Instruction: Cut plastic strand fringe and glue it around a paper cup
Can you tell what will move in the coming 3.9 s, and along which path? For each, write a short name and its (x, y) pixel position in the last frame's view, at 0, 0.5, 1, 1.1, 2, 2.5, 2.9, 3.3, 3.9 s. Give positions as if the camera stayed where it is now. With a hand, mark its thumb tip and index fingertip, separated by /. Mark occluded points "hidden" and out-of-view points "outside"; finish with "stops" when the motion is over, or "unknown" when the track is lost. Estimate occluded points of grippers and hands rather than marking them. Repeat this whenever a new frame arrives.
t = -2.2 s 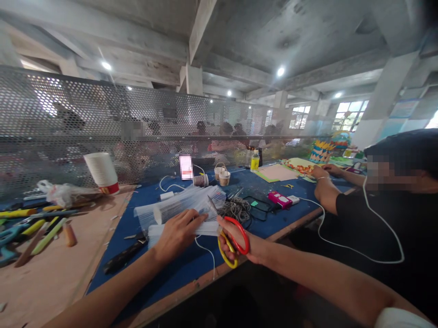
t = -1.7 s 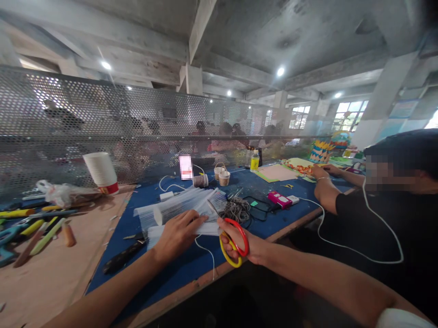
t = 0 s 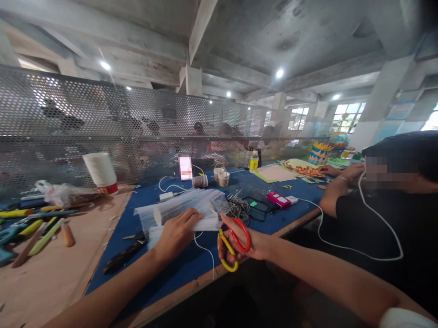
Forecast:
left hand: (188, 225)/(203, 217) (189, 228)/(206, 220) (191, 228)/(207, 222) (191, 228)/(207, 222) (189, 232)/(207, 224) (190, 229)/(205, 221) (194, 228)/(207, 224) (196, 228)/(208, 227) (191, 227)/(201, 218)
right hand: (225, 212)/(221, 247) (223, 213)/(220, 247) (221, 214)/(224, 242) (221, 214)/(224, 241) (221, 217)/(228, 240) (223, 216)/(224, 244) (223, 213)/(222, 244) (221, 211)/(222, 241) (223, 215)/(223, 250)

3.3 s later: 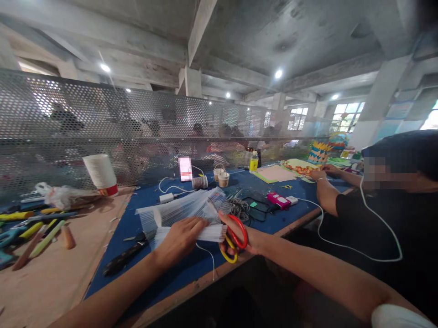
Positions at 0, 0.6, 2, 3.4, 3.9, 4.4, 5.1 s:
red and yellow handled scissors: (228, 231) (229, 237) (232, 242) (229, 238) (227, 234) (229, 234) (231, 234)
left hand: (197, 229)/(209, 228) (191, 228)/(201, 219) (185, 232)/(206, 218) (187, 230)/(208, 218) (190, 230)/(209, 218) (187, 232)/(209, 219) (189, 231)/(209, 222)
right hand: (221, 211)/(222, 242) (223, 216)/(223, 251) (229, 217)/(225, 254) (225, 216)/(222, 252) (220, 215)/(217, 245) (223, 214)/(224, 244) (222, 216)/(228, 240)

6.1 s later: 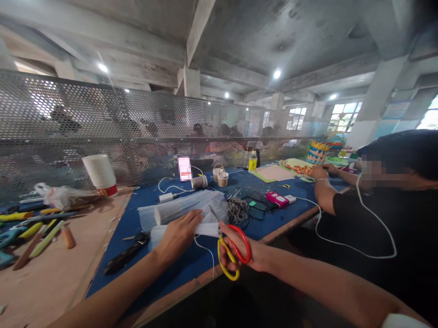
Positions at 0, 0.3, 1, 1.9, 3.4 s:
left hand: (188, 226)/(204, 218) (188, 227)/(206, 219) (188, 227)/(206, 218) (190, 227)/(208, 218) (196, 232)/(214, 224)
right hand: (222, 220)/(223, 253) (223, 215)/(220, 251) (224, 216)/(218, 254) (226, 218)/(219, 254) (223, 215)/(225, 242)

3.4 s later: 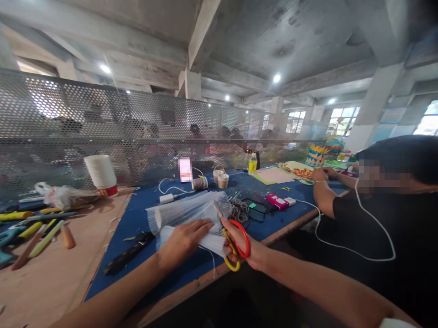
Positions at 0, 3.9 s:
red and yellow handled scissors: (230, 235) (203, 212)
large translucent white plastic mesh sheet: (190, 221) (165, 221)
left hand: (197, 233)/(215, 226) (175, 190)/(170, 190)
right hand: (224, 216)/(226, 243) (196, 218)/(198, 220)

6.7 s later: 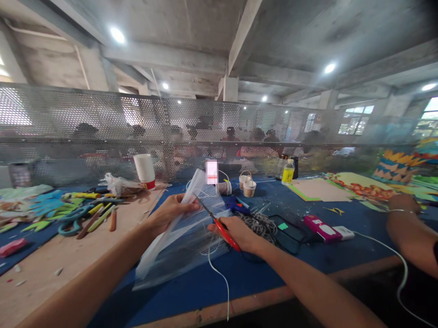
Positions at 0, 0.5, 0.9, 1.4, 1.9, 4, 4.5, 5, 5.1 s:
red and yellow handled scissors: (220, 226) (220, 225) (219, 225) (220, 225) (219, 224) (232, 210) (229, 212) stops
large translucent white plastic mesh sheet: (178, 233) (178, 234) (179, 235) (178, 236) (180, 238) (178, 220) (182, 199) (185, 179) (179, 175)
left hand: (201, 206)/(195, 209) (199, 201)/(197, 204) (203, 204)/(201, 206) (201, 199)/(198, 205) (203, 203)/(202, 211) (176, 216)/(182, 208) unknown
right hand: (209, 230)/(218, 234) (211, 228)/(219, 231) (209, 229)/(217, 231) (209, 227)/(218, 235) (209, 227)/(218, 232) (223, 204)/(229, 214) unknown

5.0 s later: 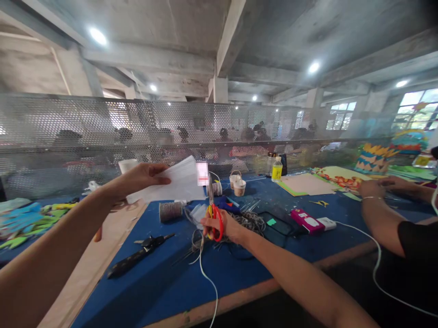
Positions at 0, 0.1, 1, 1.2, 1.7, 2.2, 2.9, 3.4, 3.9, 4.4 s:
red and yellow handled scissors: (213, 214) (213, 213) (221, 208) (222, 206) (227, 209) (227, 212) (230, 215) stops
large translucent white plastic mesh sheet: (170, 183) (164, 179) (160, 199) stops
narrow translucent plastic mesh strip: (199, 215) (199, 215) (207, 219) (207, 211) (190, 209) (187, 216) (195, 218) (186, 220) (184, 213) (171, 207)
left hand: (171, 180)/(174, 174) (167, 174)/(168, 169) (203, 217)/(202, 215) (200, 206)/(197, 210) (177, 200)/(182, 197) (182, 206)/(184, 203) (189, 211)/(187, 210) (182, 206)/(182, 209) (176, 207)/(173, 206) (146, 204)/(146, 197)
right hand: (202, 219)/(208, 221) (202, 220)/(209, 220) (212, 206)/(215, 208) (216, 205)/(219, 205) (227, 211)/(233, 207) (228, 212)/(233, 206) (203, 215)/(207, 216) (197, 222)/(198, 218) (210, 181)/(209, 185) (223, 203)/(222, 207)

